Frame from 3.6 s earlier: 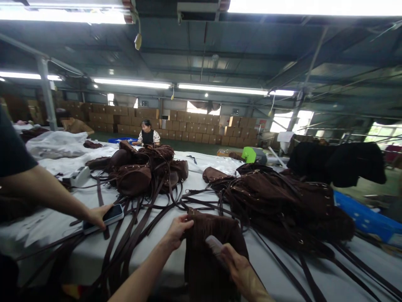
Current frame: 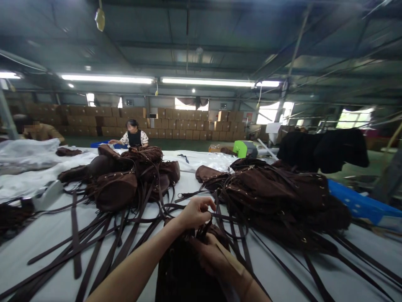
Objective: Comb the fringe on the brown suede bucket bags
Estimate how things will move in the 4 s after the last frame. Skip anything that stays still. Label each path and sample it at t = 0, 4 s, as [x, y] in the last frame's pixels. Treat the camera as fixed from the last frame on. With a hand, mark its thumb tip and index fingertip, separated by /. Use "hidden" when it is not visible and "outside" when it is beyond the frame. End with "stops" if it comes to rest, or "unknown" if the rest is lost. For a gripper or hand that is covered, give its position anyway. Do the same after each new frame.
brown suede fringed bucket bag: [185, 267] [203, 237]
left hand: [209, 215]/[215, 213] [229, 191]/[220, 192]
right hand: [190, 237]/[191, 242] [284, 289]/[274, 286]

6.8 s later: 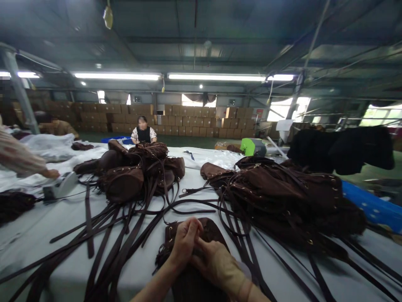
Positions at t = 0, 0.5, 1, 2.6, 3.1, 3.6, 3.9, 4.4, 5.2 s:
brown suede fringed bucket bag: [196, 258] [202, 258] [195, 261] [216, 217] [211, 218] [214, 222] [224, 243] [219, 227] [224, 194]
pale plastic comb: hidden hidden [210, 239] [265, 257] [232, 300] [246, 245] [234, 243] hidden hidden
left hand: [195, 218]/[197, 226] [198, 243]/[203, 248] [205, 276]/[213, 275] [242, 180]/[238, 183] [224, 176]/[221, 179] [242, 191]/[236, 191] [247, 197]/[239, 195] [237, 190]/[232, 189] [222, 154]/[217, 160]

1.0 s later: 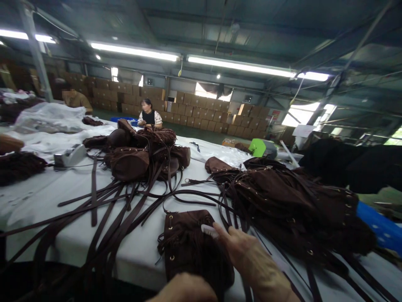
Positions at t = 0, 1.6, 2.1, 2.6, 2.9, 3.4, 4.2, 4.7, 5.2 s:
brown suede fringed bucket bag: [195, 250] [226, 213] [219, 212] [221, 217] [229, 240] [226, 223] [237, 191] [223, 252] outside
pale plastic comb: [212, 232] [275, 263] [232, 296] [261, 249] [242, 243] hidden hidden outside outside
left hand: [204, 267]/[211, 266] [263, 180]/[255, 182] [239, 173]/[235, 175] [258, 191]/[250, 190] [263, 198]/[252, 195] [253, 189]/[246, 187] [244, 148]/[234, 154] [244, 198]/[235, 198] [275, 236]/[258, 216]
right hand: [228, 237]/[213, 223] [286, 271]/[267, 265] outside [271, 248]/[253, 243] [232, 243]/[218, 239] [250, 300]/[238, 299] unknown

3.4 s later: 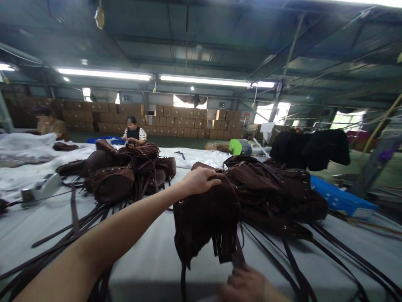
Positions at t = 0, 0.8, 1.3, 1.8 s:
brown suede fringed bucket bag: [206, 214] [210, 185] [204, 237] [224, 266]
pale plastic comb: hidden hidden outside [219, 301]
left hand: [222, 181]/[218, 181] [209, 150]/[204, 155] [214, 189]/[210, 191] [233, 210]/[226, 200]

